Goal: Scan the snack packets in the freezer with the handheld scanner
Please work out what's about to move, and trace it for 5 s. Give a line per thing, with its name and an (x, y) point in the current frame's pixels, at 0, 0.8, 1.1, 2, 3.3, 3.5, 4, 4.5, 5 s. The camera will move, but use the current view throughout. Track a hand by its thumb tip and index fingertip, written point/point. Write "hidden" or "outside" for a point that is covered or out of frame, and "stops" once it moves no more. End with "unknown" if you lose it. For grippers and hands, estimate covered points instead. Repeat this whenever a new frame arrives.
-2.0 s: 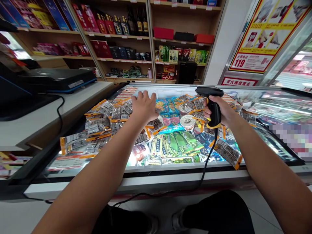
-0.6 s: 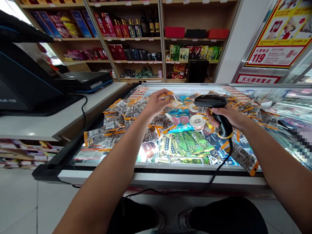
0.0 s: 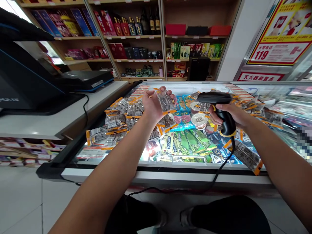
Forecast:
black handheld barcode scanner: (222, 109) (216, 115) (216, 115) (280, 80) (231, 102) (229, 106) (226, 108) (237, 97) (251, 87)
orange-edged snack packet: (165, 101) (174, 101) (174, 102) hidden hidden hidden hidden hidden hidden
orange-edged snack packet: hidden hidden hidden hidden (169, 96) (172, 95) (172, 95) (154, 114) (154, 114)
left hand: (162, 86)/(168, 92) (175, 93)/(177, 86) (176, 93)/(178, 86) (173, 111)/(169, 101) (170, 88)/(162, 89) (171, 88)/(162, 89) (171, 89)/(163, 89) (154, 98)/(148, 95) (204, 130)/(211, 124)
right hand: (215, 107)/(212, 112) (210, 113)/(210, 123) (209, 115)/(211, 125) (301, 72)/(294, 67) (229, 102)/(223, 107) (225, 108)/(225, 115) (223, 112)/(223, 119) (233, 98)/(228, 103) (259, 85)/(245, 91)

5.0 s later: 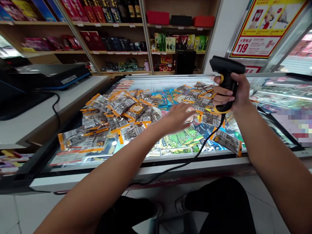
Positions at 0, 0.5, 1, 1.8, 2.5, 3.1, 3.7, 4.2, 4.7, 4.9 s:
black handheld barcode scanner: (227, 78) (240, 72) (228, 83) (204, 105) (201, 108) (199, 108) (200, 105) (207, 97) (202, 103) (200, 106)
orange-edged snack packet: (227, 141) (213, 135) (191, 124) (155, 142) (157, 105) (157, 103) (155, 100) hidden hidden hidden
left hand: (189, 123)/(196, 116) (205, 146)/(207, 137) (179, 128)/(188, 118) (156, 141)/(157, 126) (150, 105)/(152, 105) (148, 104)/(148, 102) (152, 101)/(153, 99) (133, 91)/(128, 89) (175, 113)/(177, 110) (190, 132)/(192, 119)
right hand: (234, 76)/(223, 81) (262, 68)/(239, 79) (236, 80)/(221, 90) (200, 106)/(200, 115) (201, 112)/(196, 120) (197, 111)/(201, 118) (197, 107)/(198, 115) (200, 93)/(201, 99) unknown

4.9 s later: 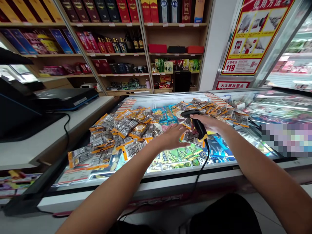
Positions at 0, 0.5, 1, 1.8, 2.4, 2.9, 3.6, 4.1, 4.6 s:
black handheld barcode scanner: (196, 122) (203, 115) (201, 127) (204, 109) (202, 111) (202, 111) (198, 117) (197, 121) (201, 113)
orange-edged snack packet: (192, 138) (181, 133) (172, 128) hidden hidden hidden hidden hidden hidden
orange-edged snack packet: hidden hidden hidden (190, 123) (190, 123) (186, 131) (165, 109) (165, 111) hidden
left hand: (189, 146)/(190, 133) (178, 141)/(181, 129) (171, 137)/(175, 119) (144, 115)/(139, 110) (194, 141)/(195, 129) (186, 136)/(184, 126) (167, 114)/(161, 115) (167, 115)/(161, 115) (156, 118)/(155, 115)
right hand: (189, 116)/(191, 124) (198, 111)/(196, 120) (201, 130)/(202, 137) (200, 105)/(198, 112) (198, 105)/(197, 111) (197, 106)/(197, 111) (193, 113)/(194, 120) (191, 120)/(193, 127) (195, 107)/(196, 115)

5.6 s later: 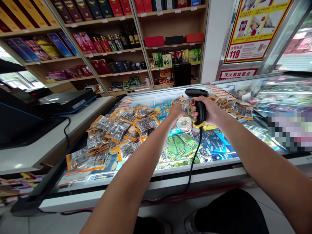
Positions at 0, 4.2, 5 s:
black handheld barcode scanner: (199, 103) (195, 109) (198, 104)
left hand: (184, 113)/(184, 109) (167, 105)/(163, 104) (192, 124)/(193, 117)
right hand: (193, 99)/(193, 103) (189, 109)/(192, 113) (193, 102)/(193, 106)

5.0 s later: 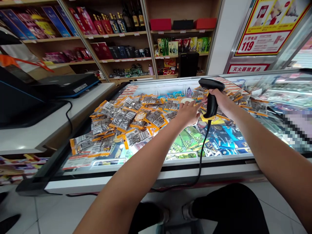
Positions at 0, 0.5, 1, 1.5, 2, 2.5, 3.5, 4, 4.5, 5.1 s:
black handheld barcode scanner: (212, 94) (210, 98) (216, 92) (213, 101) (215, 99) (219, 90) (211, 99) (209, 105) (219, 91) (210, 103)
left hand: (201, 116)/(203, 109) (202, 118)/(196, 115) unknown
right hand: (207, 91)/(204, 96) (206, 93)/(205, 98) (211, 87)/(210, 91) (205, 99)/(208, 104) (208, 95)/(209, 101) (213, 86)/(212, 92) (204, 95)/(205, 102) (201, 104)/(203, 106) (212, 89)/(211, 94) (204, 101)/(205, 101)

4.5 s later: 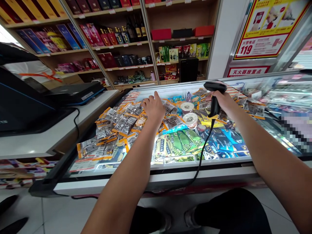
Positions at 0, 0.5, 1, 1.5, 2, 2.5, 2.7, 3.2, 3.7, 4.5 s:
black handheld barcode scanner: (215, 96) (206, 108) (213, 98) (206, 109) (210, 102) (209, 108) (210, 100) (211, 102) (210, 103) (201, 106)
orange-edged snack packet: hidden hidden (187, 100) (173, 94) (172, 101) hidden hidden hidden hidden hidden
orange-edged snack packet: hidden hidden hidden hidden hidden hidden hidden hidden (197, 114) (185, 101)
left hand: (162, 106)/(157, 92) (195, 117)/(186, 119) (183, 103)/(182, 101) (176, 101)/(175, 99) (171, 100)/(169, 95) (187, 113)/(186, 107) (206, 124)/(202, 113) (204, 124)/(200, 122) (195, 122)/(194, 107) (186, 99)/(185, 100)
right hand: (208, 94)/(208, 99) (200, 106)/(202, 106) (209, 94)/(207, 100) (200, 106)/(202, 113) (203, 98)/(203, 102) (201, 106)/(203, 108) (204, 94)/(205, 103) (205, 96)/(207, 103) (203, 98)/(204, 103) (197, 100)/(194, 107)

